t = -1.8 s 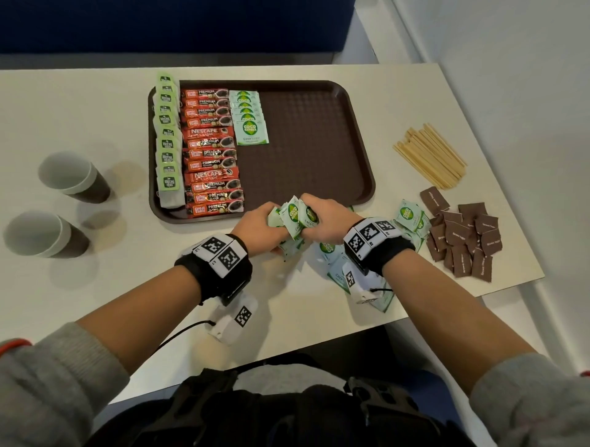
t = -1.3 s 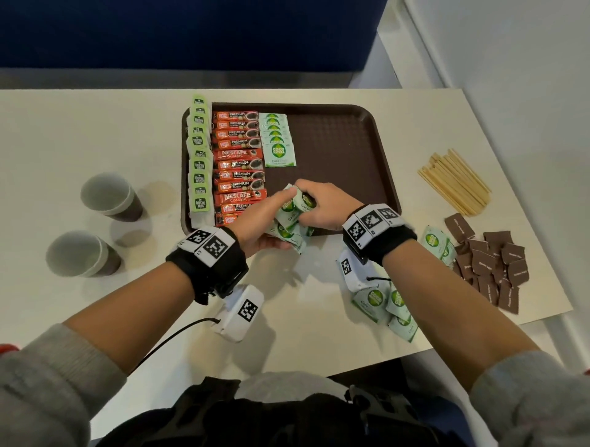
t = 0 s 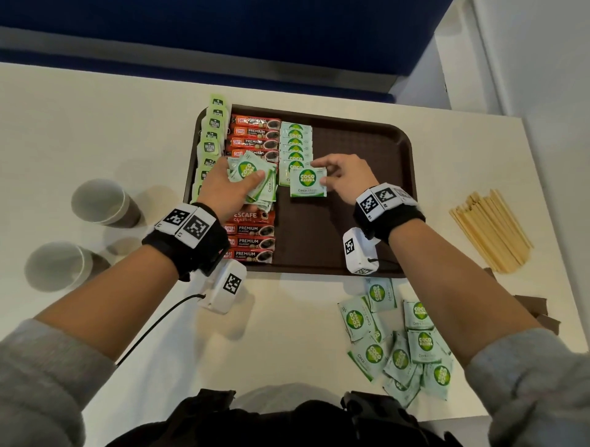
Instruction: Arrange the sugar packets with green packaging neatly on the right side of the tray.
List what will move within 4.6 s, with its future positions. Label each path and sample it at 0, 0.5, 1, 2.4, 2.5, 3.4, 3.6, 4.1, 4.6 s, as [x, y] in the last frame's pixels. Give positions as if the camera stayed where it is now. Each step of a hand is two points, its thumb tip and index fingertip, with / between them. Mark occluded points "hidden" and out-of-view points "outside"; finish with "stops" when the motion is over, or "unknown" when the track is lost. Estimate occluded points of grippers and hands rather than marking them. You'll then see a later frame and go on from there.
bunch of green sugar packets: [254, 179] [255, 181] [255, 183] [261, 194] [256, 191] [246, 186] stops
green sugar packet: [308, 182] [298, 180] [296, 180] [299, 189] [299, 189] hidden hidden hidden hidden
green sugar packet: hidden hidden hidden [281, 170] [286, 171] [297, 186] stops
left hand: [261, 169]/[247, 164] [264, 171]/[247, 165] [263, 173]/[249, 169] [281, 194]/[263, 174] [274, 190]/[255, 173] [258, 181]/[239, 172] [261, 181]/[240, 172] stops
right hand: [322, 181]/[311, 165] [311, 180]/[313, 168] [308, 180]/[311, 170] [283, 163]/[295, 162] [291, 164]/[301, 164] [309, 181]/[315, 181] [309, 181]/[316, 180] [303, 184]/[314, 177] [305, 181]/[315, 175]

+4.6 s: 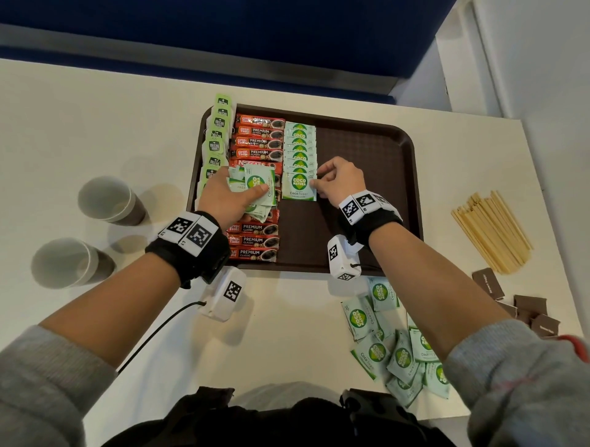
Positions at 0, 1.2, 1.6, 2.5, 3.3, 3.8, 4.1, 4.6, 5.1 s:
green sugar packet: hidden [290, 188] [304, 195] [299, 193] [300, 193] hidden hidden hidden hidden
green sugar packet: hidden hidden hidden hidden hidden [284, 194] [293, 186] [300, 200] [291, 190]
left hand: [265, 183]/[248, 175] [275, 188]/[259, 175] [263, 182]/[246, 175] [266, 183]/[248, 173] [274, 186]/[259, 175] [267, 178]/[258, 169] [267, 179]/[258, 172] [276, 184]/[266, 177] [273, 188]/[261, 178]
right hand: [309, 181]/[319, 175] [291, 182]/[298, 186] [310, 193]/[313, 188] [307, 195]/[315, 182] [293, 171]/[301, 176] [286, 192]/[286, 171] [298, 176]/[290, 163] [287, 187]/[276, 163] [294, 194]/[295, 178]

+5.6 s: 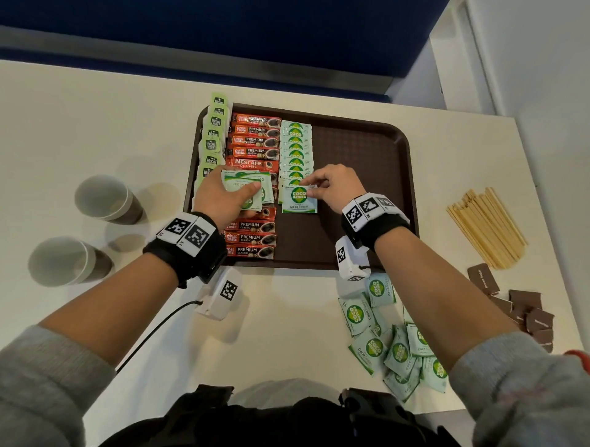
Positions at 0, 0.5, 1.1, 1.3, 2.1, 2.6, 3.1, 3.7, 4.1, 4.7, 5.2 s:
bunch of green sugar packets: [247, 187] [249, 188] [251, 190] [255, 191] [253, 190] [252, 190] [244, 190] [247, 191] [248, 191] [257, 195] [252, 192]
green sugar packet: hidden hidden hidden hidden [294, 191] [284, 193] [298, 208] [297, 208] [295, 208] [295, 207] [298, 214]
left hand: [258, 180]/[243, 172] [258, 181]/[245, 173] [261, 183]/[250, 173] [265, 185]/[254, 173] [264, 181]/[258, 173] [268, 183]/[261, 174] [255, 182]/[246, 175] [258, 184]/[250, 176] [258, 183]/[250, 176] [264, 203]/[257, 184] [278, 204]/[264, 188]
right hand: [306, 192]/[301, 181] [304, 194]/[306, 185] [303, 187]/[307, 181] [289, 175]/[296, 177] [289, 176]/[271, 157] [283, 193]/[286, 175] [300, 201]/[295, 193] [293, 206]/[297, 189] [292, 217]/[291, 193] [289, 209]/[293, 190] [281, 194]/[285, 187]

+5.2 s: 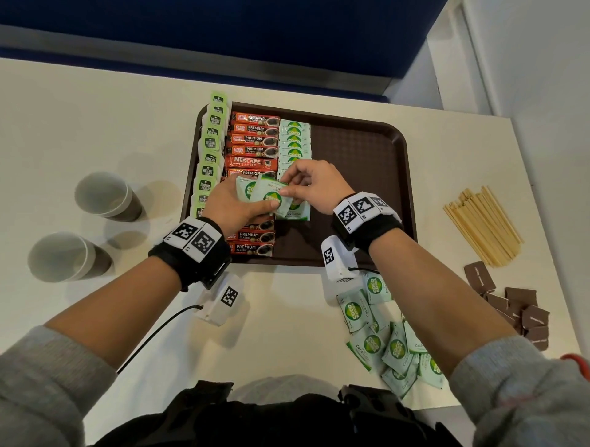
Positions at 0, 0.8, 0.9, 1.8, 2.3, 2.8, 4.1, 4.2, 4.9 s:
green sugar packet: [272, 197] [290, 206] [294, 207] [295, 211] [294, 215] [300, 220] hidden hidden hidden
green sugar packet: hidden hidden hidden hidden hidden [275, 203] [298, 223] stops
left hand: [277, 202]/[263, 185] [278, 201]/[272, 186] [273, 194]/[267, 186] [262, 187]/[256, 183] [264, 190]/[258, 185] [280, 217]/[271, 192] [288, 232]/[286, 202] [286, 230]/[286, 202] [284, 226]/[283, 199]
right hand: [279, 192]/[284, 184] [289, 202]/[297, 196] [296, 206]/[303, 196] [300, 215]/[308, 197] [295, 221]/[301, 201] [285, 213]/[286, 189] [304, 217]/[308, 208] [303, 217]/[307, 208] [306, 212]/[314, 203]

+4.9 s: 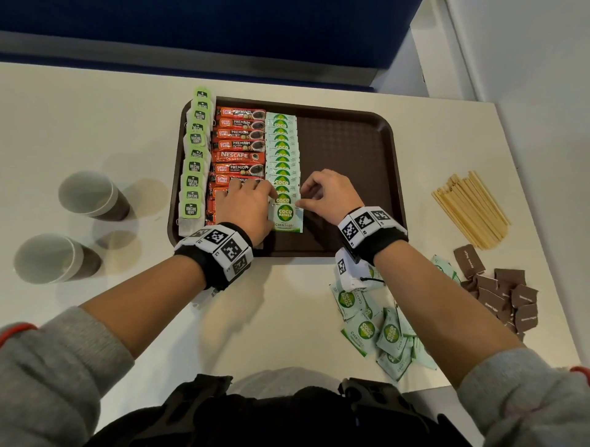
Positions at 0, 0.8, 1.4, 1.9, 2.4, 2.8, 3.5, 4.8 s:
pile of green sugar packets: [380, 330] [391, 343] [399, 329] [396, 321] [388, 318] [382, 313] [340, 271] [260, 211]
left hand: [273, 219]/[272, 192] [363, 344]/[362, 282] [373, 336]/[364, 289] [372, 335]/[359, 289] [367, 333]/[348, 292] [362, 327]/[343, 296] [327, 247]/[328, 239] [270, 195]/[259, 183]
right hand: [296, 203]/[303, 194] [387, 349]/[399, 272] [383, 345]/[399, 280] [382, 334]/[393, 287] [381, 334]/[384, 286] [380, 324]/[384, 282] [332, 289]/[333, 251] [277, 186]/[287, 173]

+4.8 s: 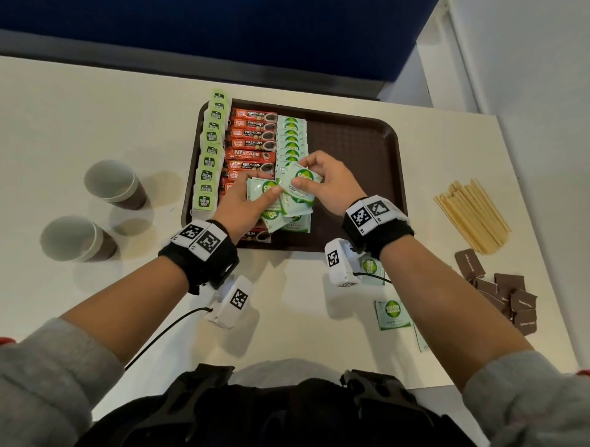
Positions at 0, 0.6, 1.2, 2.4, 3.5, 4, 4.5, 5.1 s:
pile of green sugar packets: [272, 201] [250, 189] [250, 191] [251, 193] [257, 206] [243, 200] [245, 202] [252, 205]
green sugar packet: [301, 181] [306, 218] [295, 227] [292, 217] [294, 224] hidden hidden hidden
green sugar packet: hidden hidden hidden hidden [287, 202] [296, 226] [291, 224] [291, 225]
left hand: [281, 189]/[271, 178] [257, 184]/[238, 171] [256, 184]/[236, 171] [257, 185]/[238, 173] [274, 200]/[258, 183] [256, 194]/[238, 179] [259, 195]/[240, 181] [267, 198]/[247, 183]
right hand: [288, 181]/[298, 169] [303, 214]/[302, 206] [289, 234]/[293, 202] [288, 227]/[289, 198] [288, 194]/[271, 174] [301, 217]/[300, 211] [293, 218]/[299, 208] [286, 219]/[294, 203]

